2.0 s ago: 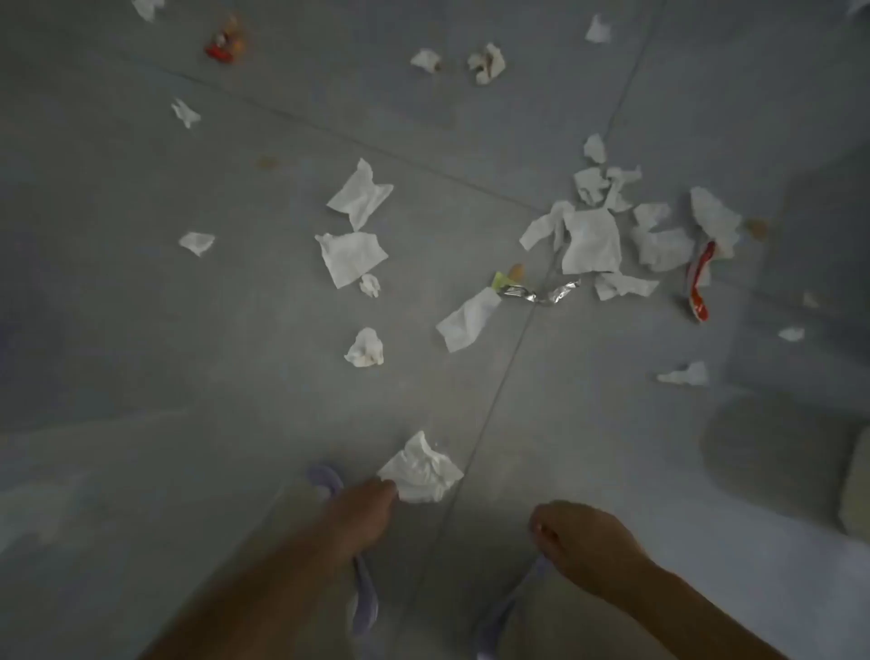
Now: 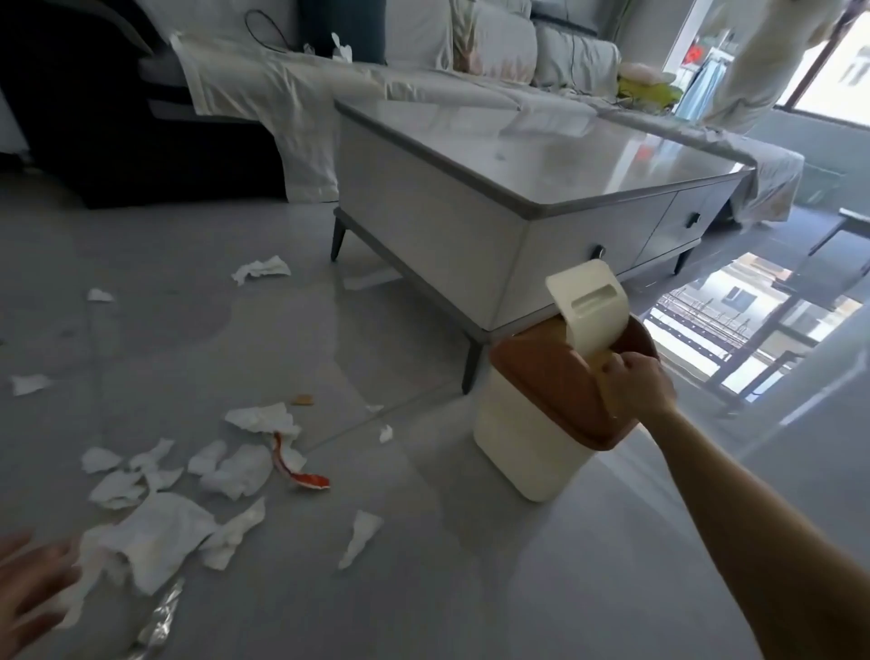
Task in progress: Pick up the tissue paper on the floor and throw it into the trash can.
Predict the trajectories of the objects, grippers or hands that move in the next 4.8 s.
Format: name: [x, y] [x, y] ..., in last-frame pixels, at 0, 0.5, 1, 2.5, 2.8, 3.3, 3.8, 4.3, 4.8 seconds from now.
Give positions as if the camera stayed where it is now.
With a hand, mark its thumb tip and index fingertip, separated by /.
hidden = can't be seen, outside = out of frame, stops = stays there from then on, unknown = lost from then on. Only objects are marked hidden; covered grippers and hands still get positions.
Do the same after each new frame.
cream trash can with brown rim and swing lid: [557, 401] [522, 408] [399, 461] [399, 461] [399, 461] [474, 419] [456, 430] stops
long folded white tissue: outside outside outside outside [248, 491] [474, 438] hidden hidden hidden
silver foil wrapper: [158, 623] [158, 623] [158, 623] [158, 623] [158, 623] [158, 623] [158, 623] [158, 623] [165, 642]
right hand: [608, 359]/[603, 377] [484, 378]/[506, 387] [389, 418]/[414, 413] outside [220, 490]/[210, 471] [472, 424]/[468, 422] [391, 417]/[397, 425] [336, 548]/[335, 539] [189, 580]/[176, 579]

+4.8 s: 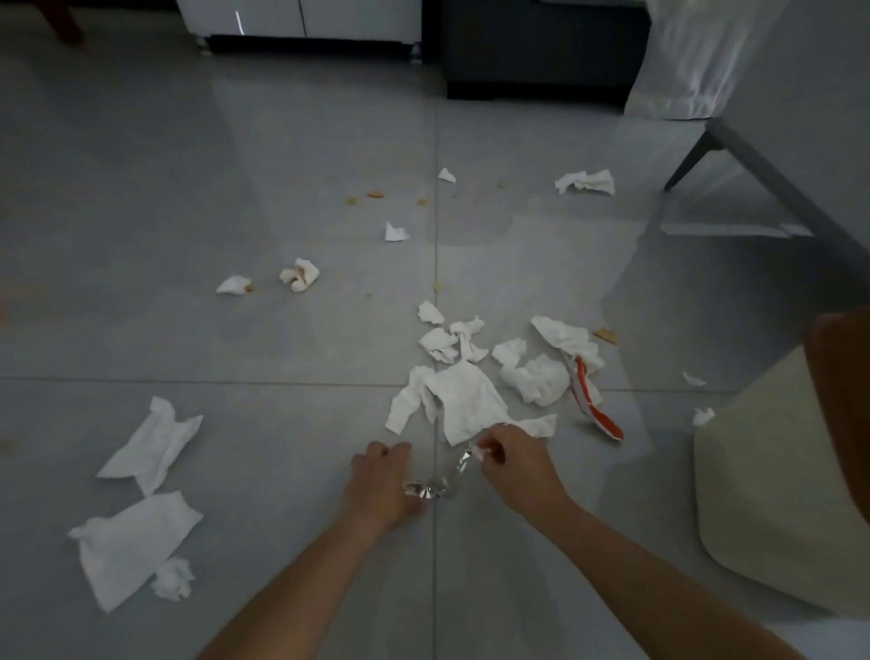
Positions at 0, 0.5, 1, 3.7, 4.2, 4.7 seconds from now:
silver foil wrapper: [438, 484] [429, 468] [428, 474] hidden hidden hidden
twisted white tissue: [536, 426] [545, 414] [418, 433] hidden hidden hidden
large white tissue sheet: [466, 400] [466, 400] [448, 400] [439, 409] stops
red wrapper strip: [593, 401] [593, 401] [593, 401] [593, 401] [593, 401] [564, 436]
rounded crumpled white tissue: [538, 380] [538, 380] [538, 380] [538, 380] [538, 380] [574, 390]
oblong crumpled white tissue: [567, 339] [567, 339] [567, 339] [567, 339] [567, 339] [587, 382]
left hand: [422, 495]/[407, 445] [414, 483]/[403, 483] [435, 465]/[453, 451] unknown
right hand: [489, 454]/[479, 446] [536, 452]/[532, 437] [431, 484]/[431, 479] [680, 387]/[677, 386] [540, 373]/[538, 367] [578, 388]/[580, 412]

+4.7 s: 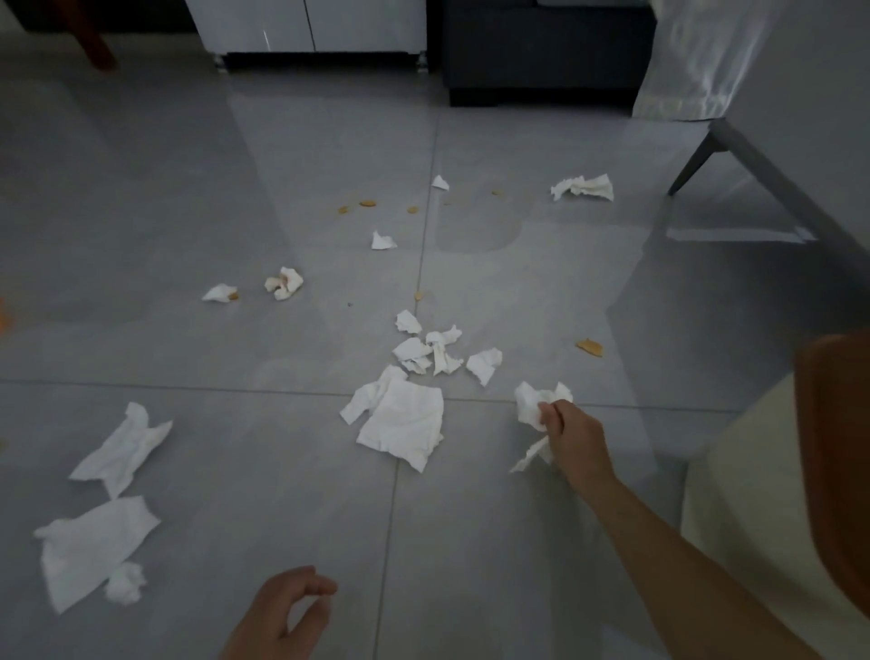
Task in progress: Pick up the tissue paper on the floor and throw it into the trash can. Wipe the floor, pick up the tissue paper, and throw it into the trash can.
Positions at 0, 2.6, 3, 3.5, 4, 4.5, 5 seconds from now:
large white tissue sheet: [404, 422] [404, 422] [394, 422] [399, 432] [575, 372] [472, 381] [429, 465]
square white tissue sheet: [92, 547] hidden [192, 533] [274, 512] [316, 482] [310, 491] [322, 473]

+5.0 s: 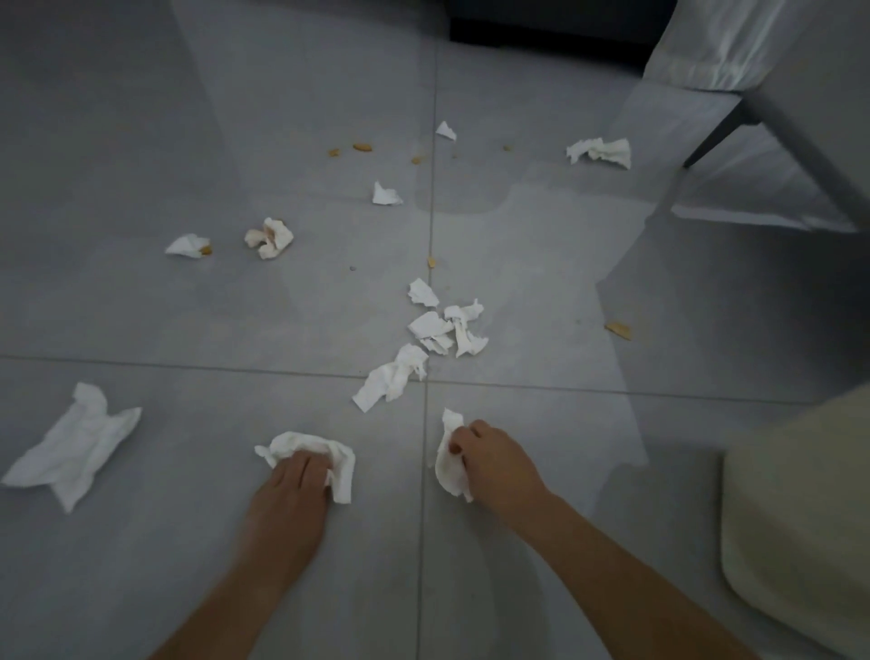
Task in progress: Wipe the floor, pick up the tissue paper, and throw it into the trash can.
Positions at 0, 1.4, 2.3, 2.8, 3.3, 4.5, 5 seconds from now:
cream trash can with brown rim and swing lid: [805, 517] [805, 517] [856, 498] outside hidden hidden hidden
large white tissue sheet: [451, 456] outside hidden hidden hidden hidden hidden
pointed white tissue sheet: [75, 444] [75, 444] [75, 444] [75, 444] [75, 444] [116, 445] [123, 478]
left hand: [319, 490]/[323, 473] outside outside outside [14, 463]/outside outside outside
right hand: [466, 467]/[455, 443] outside outside outside [448, 411]/[441, 304] [87, 481]/[84, 457] [104, 494]/[100, 474]

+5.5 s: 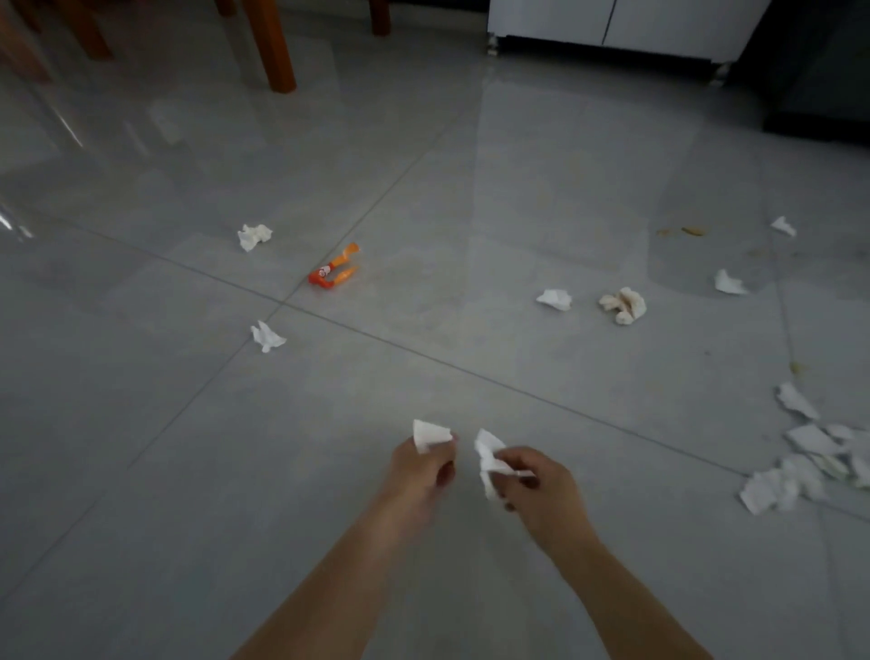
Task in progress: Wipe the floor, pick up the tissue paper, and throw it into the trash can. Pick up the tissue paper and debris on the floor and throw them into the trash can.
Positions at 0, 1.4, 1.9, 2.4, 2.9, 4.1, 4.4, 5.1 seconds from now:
pointed white tissue sheet: [495, 463] outside outside outside hidden hidden hidden hidden
ragged white tissue clump: [832, 449] [803, 443] outside hidden hidden hidden hidden hidden
left hand: [465, 448]/[464, 446] [804, 403]/[818, 413] [838, 424]/[838, 432] outside unknown
right hand: [491, 478]/[488, 468] [827, 442]/[843, 400] outside outside unknown

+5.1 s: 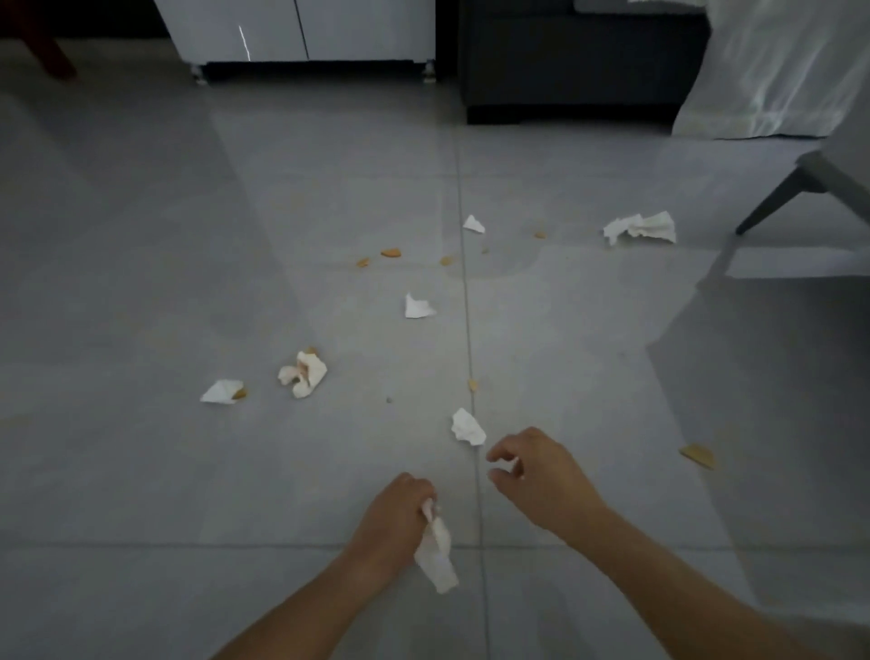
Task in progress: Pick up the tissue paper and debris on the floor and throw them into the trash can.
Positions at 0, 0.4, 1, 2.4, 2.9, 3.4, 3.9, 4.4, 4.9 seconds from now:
narrow white tissue strip: [435, 548] [412, 427] [427, 442] [467, 472] [444, 495] [498, 510] [541, 534] [570, 545] [595, 546]
small white tissue scrap: [468, 427] [458, 428] [470, 399] hidden hidden hidden hidden hidden hidden
orange chip piece: [697, 456] [697, 456] [697, 456] [697, 456] [697, 456] [697, 456] [697, 456] [603, 578] [590, 526]
left hand: [426, 505]/[431, 511] [399, 410]/[401, 409] [425, 439]/[425, 435] [465, 465]/[473, 458] [441, 489]/[451, 483] [496, 503]/[508, 497] [532, 529]/[541, 514] [555, 542]/[567, 525] [595, 526]/[612, 519]
right hand: [490, 466]/[487, 455] [463, 427]/[456, 422] [470, 392]/[471, 394] [671, 501]/[689, 477] [692, 455]/[693, 448] [655, 498]/[670, 497] [625, 494]/[624, 497] [618, 562]/[631, 571] [594, 523]/[608, 535]

